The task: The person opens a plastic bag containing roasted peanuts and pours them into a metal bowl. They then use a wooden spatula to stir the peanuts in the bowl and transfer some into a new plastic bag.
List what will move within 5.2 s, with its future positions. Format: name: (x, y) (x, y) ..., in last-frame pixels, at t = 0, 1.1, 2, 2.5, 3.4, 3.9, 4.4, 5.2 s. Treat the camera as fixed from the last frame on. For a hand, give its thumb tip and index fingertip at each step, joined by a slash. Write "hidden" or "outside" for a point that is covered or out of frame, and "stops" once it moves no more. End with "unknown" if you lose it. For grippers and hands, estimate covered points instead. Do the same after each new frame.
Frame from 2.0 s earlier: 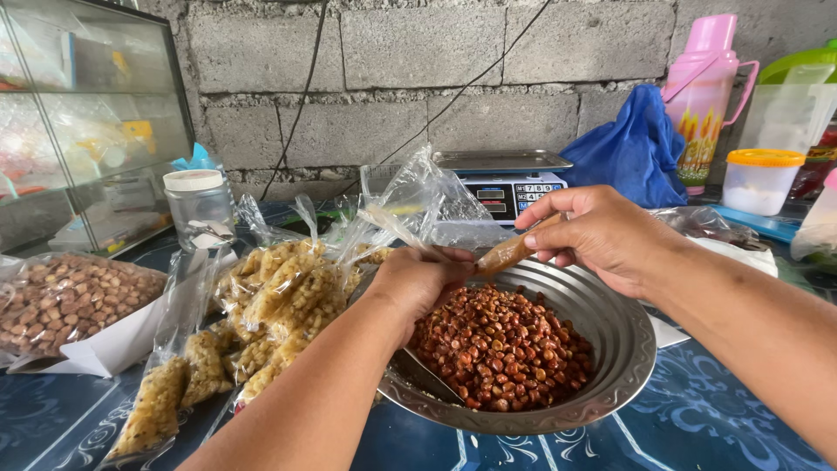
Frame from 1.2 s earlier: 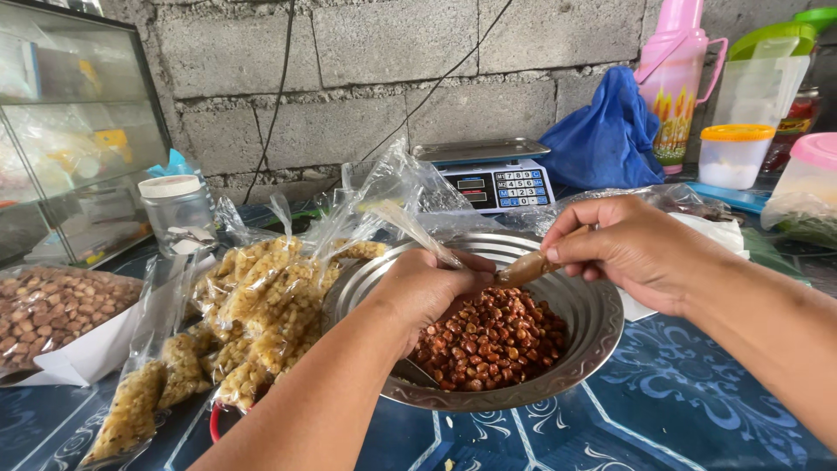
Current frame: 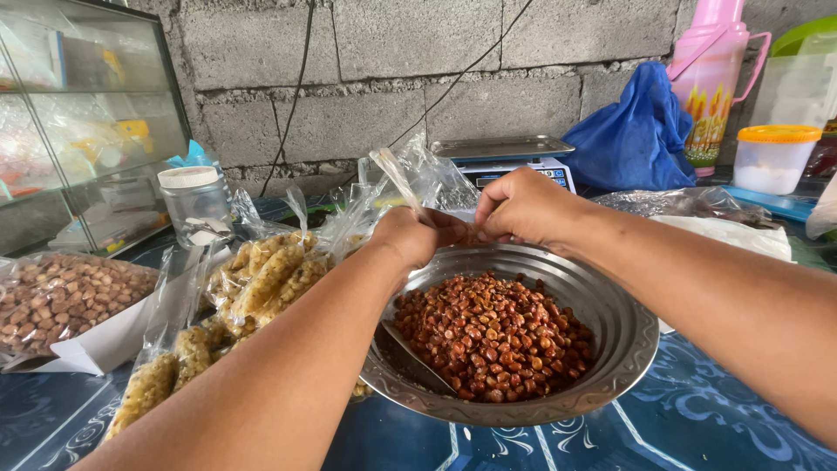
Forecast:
narrow clear plastic bag of brown seasoning: (425, 217) (393, 242) (424, 267) (490, 242) (467, 222) (469, 219) (454, 216) (446, 230)
left hand: (462, 233)/(458, 231) (432, 260)/(423, 259) (468, 290)/(469, 290) (534, 263)/(527, 264) (507, 247)/(500, 244) (509, 244)/(501, 238) (493, 225)/(486, 238) (473, 239)/(463, 241)
right hand: (481, 238)/(481, 229) (450, 253)/(452, 246) (502, 283)/(501, 277) (563, 263)/(560, 262) (523, 240)/(522, 234) (529, 243)/(523, 235) (515, 239)/(518, 235) (501, 249)/(497, 243)

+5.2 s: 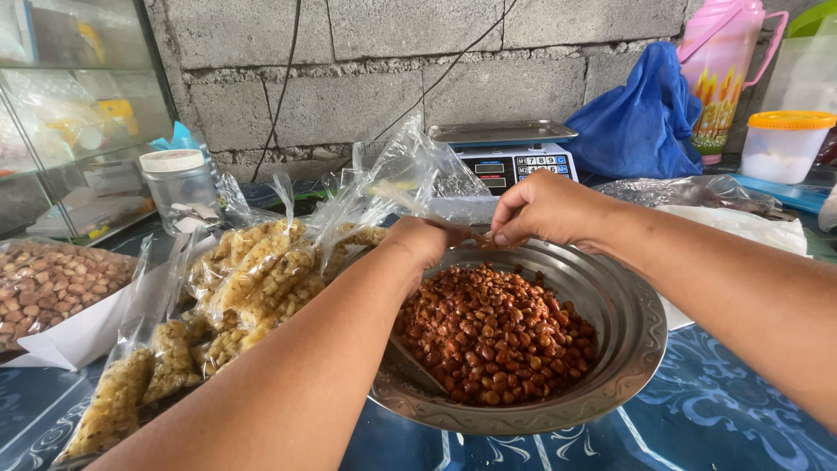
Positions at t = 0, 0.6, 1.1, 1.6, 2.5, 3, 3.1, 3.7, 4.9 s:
narrow clear plastic bag of brown seasoning: (442, 222) (431, 227) (418, 226) (444, 226) (451, 217) (457, 225) (457, 225) (472, 227) (428, 216)
left hand: (470, 232)/(460, 234) (447, 234)/(438, 234) (432, 233)/(423, 242) (442, 222)/(436, 221) (435, 218)/(434, 228) (441, 237)/(440, 232) (444, 236)/(443, 232) (463, 230)/(458, 232) (459, 226)/(458, 231)
right hand: (499, 243)/(494, 237) (476, 234)/(473, 228) (466, 227)/(465, 221) (471, 226)/(472, 223) (485, 198)/(495, 199) (484, 201)/(496, 204) (484, 202)/(495, 205) (484, 203)/(491, 204) (475, 226)/(472, 221)

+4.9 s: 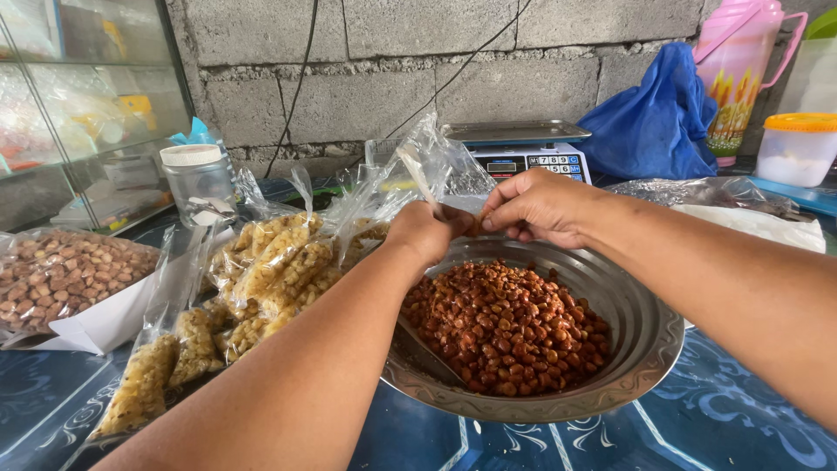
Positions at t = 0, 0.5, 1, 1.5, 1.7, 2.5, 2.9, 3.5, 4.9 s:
narrow clear plastic bag of brown seasoning: (441, 213) (460, 235) (484, 266) (463, 280) (463, 281) (533, 237) (515, 229) (526, 199) (504, 244)
left hand: (471, 223)/(470, 228) (498, 252)/(495, 254) (529, 295)/(515, 296) (511, 307)/(497, 303) (513, 310)/(500, 307) (569, 263)/(553, 257) (549, 253)/(539, 252) (529, 179)/(517, 170) (502, 236)/(493, 237)
right hand: (488, 223)/(485, 218) (524, 258)/(526, 254) (556, 296)/(550, 289) (530, 310)/(531, 305) (530, 306)/(536, 306) (590, 259)/(588, 258) (570, 246)/(571, 244) (563, 248)/(560, 243) (541, 238)/(542, 238)

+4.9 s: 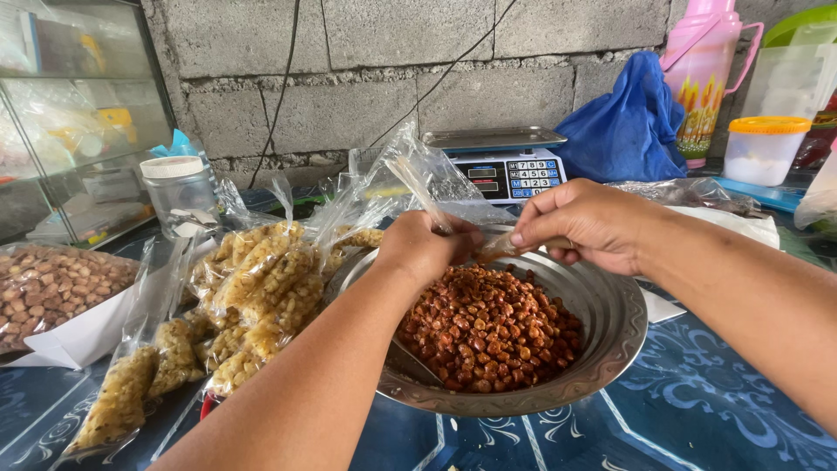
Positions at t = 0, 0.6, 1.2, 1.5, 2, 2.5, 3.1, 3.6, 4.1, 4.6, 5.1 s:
narrow clear plastic bag of brown seasoning: (484, 246) (498, 196) (540, 197) (594, 153) (572, 222) stops
flat white spatula scoop: (413, 362) (413, 362) (413, 362) (413, 362) (413, 362) (405, 363) (414, 269) (485, 235) (591, 251) (523, 306) (504, 278)
left hand: (482, 239)/(474, 240) (510, 167)/(498, 141) (474, 124)/(464, 155) (428, 212)/(429, 209) (404, 267)/(397, 272) (394, 329)/(360, 310) (405, 234)/(396, 239) (439, 214)/(433, 226) (375, 240)/(377, 243) (363, 257)/(348, 247) (372, 261)/(354, 249)
right hand: (521, 239)/(522, 239) (525, 181)/(516, 173) (543, 179)/(543, 178) (600, 127)/(605, 130) (532, 197)/(533, 195) (472, 257)/(481, 267) (517, 244)/(516, 256) (486, 269)/(514, 224) (631, 240)/(632, 229) (553, 275)/(559, 270) (532, 275)/(534, 265)

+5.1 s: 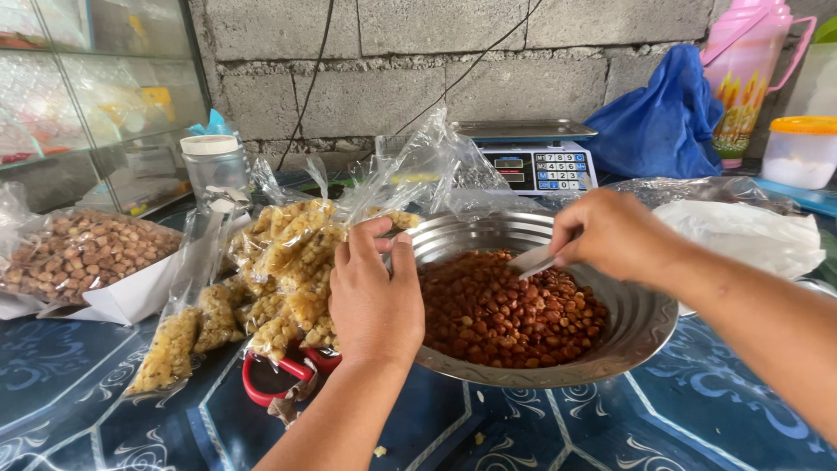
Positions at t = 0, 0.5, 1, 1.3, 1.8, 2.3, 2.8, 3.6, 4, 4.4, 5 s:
flat white spatula scoop: (536, 259) (621, 242) (529, 271) (587, 306) (586, 251) (528, 249) (539, 229) (521, 220) (458, 247) (522, 224) (528, 256)
right hand: (556, 264)/(559, 254) (650, 223)/(643, 215) (556, 259)/(559, 259) (618, 283)/(617, 279) (619, 230)/(622, 226) (551, 256)/(550, 245) (571, 221)/(563, 215) (558, 214)/(551, 202) (489, 237)/(480, 236) (551, 203)/(549, 206) (542, 250)/(538, 250)

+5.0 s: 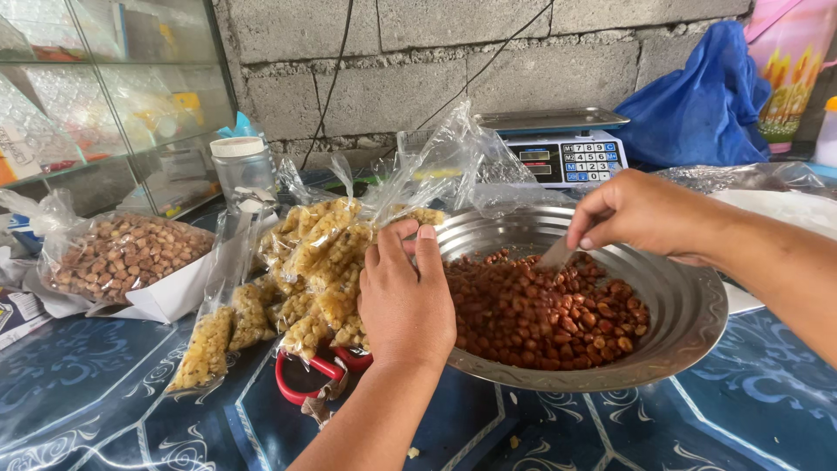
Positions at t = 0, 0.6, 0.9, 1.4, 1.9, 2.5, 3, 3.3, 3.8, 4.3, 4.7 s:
flat white spatula scoop: (558, 253) (557, 249) (566, 223) (606, 297) (571, 306) (521, 318) (514, 299) (524, 272) (608, 313) (673, 286) (623, 255)
left hand: (428, 231)/(413, 230) (428, 230)/(415, 229) (427, 231)/(414, 230) (430, 232)/(415, 230) (427, 233)/(415, 232) (420, 228)/(415, 232) (397, 223)/(398, 224) (407, 225)/(404, 228) (407, 225)/(400, 227) (409, 224)/(398, 226) (416, 227)/(400, 226)
right hand: (573, 246)/(569, 246) (581, 243)/(576, 239) (614, 202)/(607, 196) (639, 286)/(637, 282) (586, 309)/(591, 305) (543, 306)/(547, 315) (526, 281)/(533, 299) (540, 266)/(545, 271) (624, 296)/(632, 300) (669, 269)/(692, 272) (651, 241)/(650, 247)

